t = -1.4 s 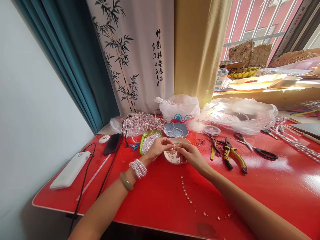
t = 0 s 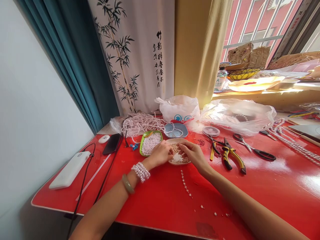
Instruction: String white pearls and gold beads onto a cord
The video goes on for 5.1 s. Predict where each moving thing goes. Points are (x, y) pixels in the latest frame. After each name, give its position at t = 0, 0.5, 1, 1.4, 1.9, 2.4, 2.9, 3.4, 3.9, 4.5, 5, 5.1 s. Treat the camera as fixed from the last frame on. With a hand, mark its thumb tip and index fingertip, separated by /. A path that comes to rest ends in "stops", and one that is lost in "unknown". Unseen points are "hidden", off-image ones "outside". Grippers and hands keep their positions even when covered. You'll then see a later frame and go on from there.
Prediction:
cord strung with pearls and gold beads: (190, 194) (190, 194) (189, 201) (189, 202) (190, 203) (189, 203) (189, 202) (189, 202) (189, 201) (189, 200) (189, 193) (188, 192)
left hand: (172, 156)/(174, 156) (172, 144)/(171, 142) (174, 146)/(174, 143) (174, 147)/(174, 143) (175, 148)/(175, 145) (175, 148)/(174, 145) (175, 147)/(173, 143) (175, 148)/(174, 145) (175, 148)/(175, 146) (172, 142)/(174, 142) (156, 149)/(156, 147) (156, 148)/(156, 147)
right hand: (179, 144)/(177, 148) (178, 145)/(176, 148) (179, 150)/(178, 155) (179, 151)/(178, 156) (179, 151)/(178, 157) (179, 151)/(178, 157) (178, 151)/(177, 156) (176, 151)/(176, 155) (175, 149)/(174, 154) (176, 149)/(175, 153) (178, 145)/(177, 149) (179, 144)/(177, 148)

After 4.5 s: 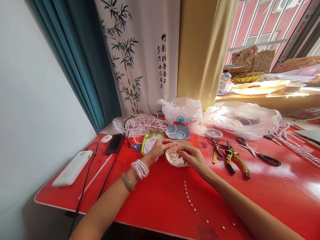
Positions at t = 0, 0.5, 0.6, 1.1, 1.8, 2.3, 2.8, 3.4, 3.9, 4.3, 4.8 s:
cord strung with pearls and gold beads: (191, 203) (191, 196) (190, 195) (189, 197) (190, 202) (192, 198) (192, 200) (191, 202) stops
left hand: (175, 144)/(176, 144) (158, 150)/(158, 148) (158, 149)/(158, 148) (164, 140)/(164, 139) (175, 148)/(175, 146) (180, 159)/(181, 159) (179, 162)/(182, 163) (178, 147)/(177, 147) stops
right hand: (179, 151)/(177, 155) (181, 147)/(180, 151) (181, 146)/(180, 150) (179, 148)/(178, 152) (181, 152)/(180, 157) (184, 147)/(182, 150) (183, 148)/(181, 153) (183, 152)/(182, 156) stops

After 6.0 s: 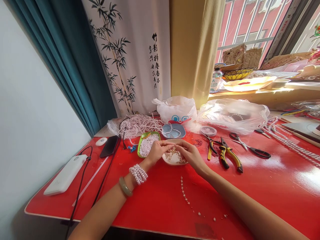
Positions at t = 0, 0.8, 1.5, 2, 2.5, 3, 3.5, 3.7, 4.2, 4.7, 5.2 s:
cord strung with pearls and gold beads: (187, 201) (188, 199) (189, 199) (188, 199) (188, 201) (189, 203) (188, 202) (188, 202) (187, 201) (187, 199) (188, 189)
left hand: (174, 146)/(176, 145) (161, 145)/(161, 144) (170, 155)/(169, 154) (171, 146)/(171, 147) (173, 146)/(172, 146) (173, 147)/(172, 145) (173, 147)/(173, 145) (174, 148)/(173, 145) (173, 148)/(173, 147) (172, 146)/(172, 144) (182, 154)/(184, 151)
right hand: (176, 146)/(176, 150) (178, 146)/(178, 151) (176, 146)/(178, 152) (177, 146)/(178, 152) (176, 148)/(178, 154) (177, 150)/(178, 154) (177, 151)/(177, 155) (176, 150)/(177, 154) (175, 149)/(175, 153) (173, 150)/(173, 155) (182, 140)/(181, 144)

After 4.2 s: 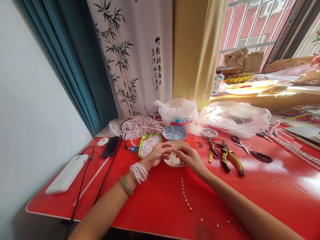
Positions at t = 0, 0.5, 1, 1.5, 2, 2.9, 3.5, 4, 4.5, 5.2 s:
cord strung with pearls and gold beads: (188, 203) (188, 202) (189, 192) (194, 187) (178, 153) (179, 131) (176, 133) (176, 134) (179, 135) (181, 140)
left hand: (175, 150)/(174, 148) (173, 148)/(173, 146) (183, 156)/(186, 154) (189, 166)/(190, 167) (174, 143)/(173, 143) (173, 122)/(173, 120) (170, 124)/(170, 123) (171, 126)/(170, 125) (174, 128)/(172, 127) (177, 130)/(176, 130)
right hand: (176, 151)/(176, 155) (174, 152)/(174, 156) (183, 142)/(182, 146) (200, 133)/(199, 136) (185, 140)/(180, 142) (183, 144)/(181, 146) (185, 144)/(182, 148) (186, 145)/(185, 150) (187, 144)/(185, 151) (186, 148)/(185, 155)

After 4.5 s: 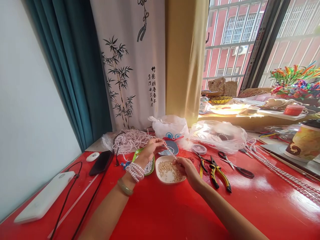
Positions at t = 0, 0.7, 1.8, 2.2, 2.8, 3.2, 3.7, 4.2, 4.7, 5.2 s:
cord strung with pearls and gold beads: (170, 151) (172, 155) (173, 156) (173, 155) (173, 160) (171, 159) (169, 147) (166, 151) (159, 151) (159, 154)
left hand: (166, 143)/(164, 142) (169, 145)/(167, 145) (170, 148)/(169, 148) (171, 148)/(170, 148) (170, 146)/(170, 145) (168, 146)/(169, 144) (170, 146)/(171, 145) (169, 143)/(171, 144) (158, 133)/(156, 135) (158, 133)/(156, 136)
right hand: (177, 160)/(176, 166) (176, 163)/(175, 171) (176, 162)/(174, 168) (176, 160)/(173, 166) (174, 159)/(166, 161) (172, 158)/(166, 162) (172, 140)/(168, 141) (164, 131)/(164, 134) (169, 150)/(157, 156) (161, 160)/(157, 162)

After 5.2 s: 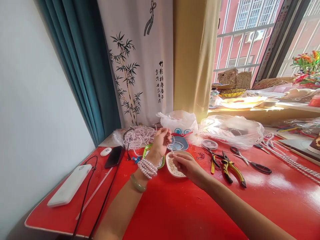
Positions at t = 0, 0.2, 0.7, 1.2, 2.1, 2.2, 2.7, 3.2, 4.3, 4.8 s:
cord strung with pearls and gold beads: (171, 149) (168, 152) (171, 153) (173, 153) (174, 145) (176, 145) (180, 145) stops
left hand: (170, 129)/(168, 131) (174, 131)/(170, 134) (166, 129)/(163, 132) (168, 127)/(165, 132) (171, 130)/(175, 131) (177, 135)/(181, 135) (187, 148)/(193, 148) (187, 147)/(191, 148) (191, 147)/(195, 146) (182, 133)/(186, 128)
right hand: (174, 155)/(170, 157) (170, 162)/(170, 167) (174, 161)/(167, 157) (177, 158)/(174, 162) (185, 152)/(180, 156) (186, 151)/(181, 154) (190, 149)/(189, 157) (190, 150)/(186, 152) stops

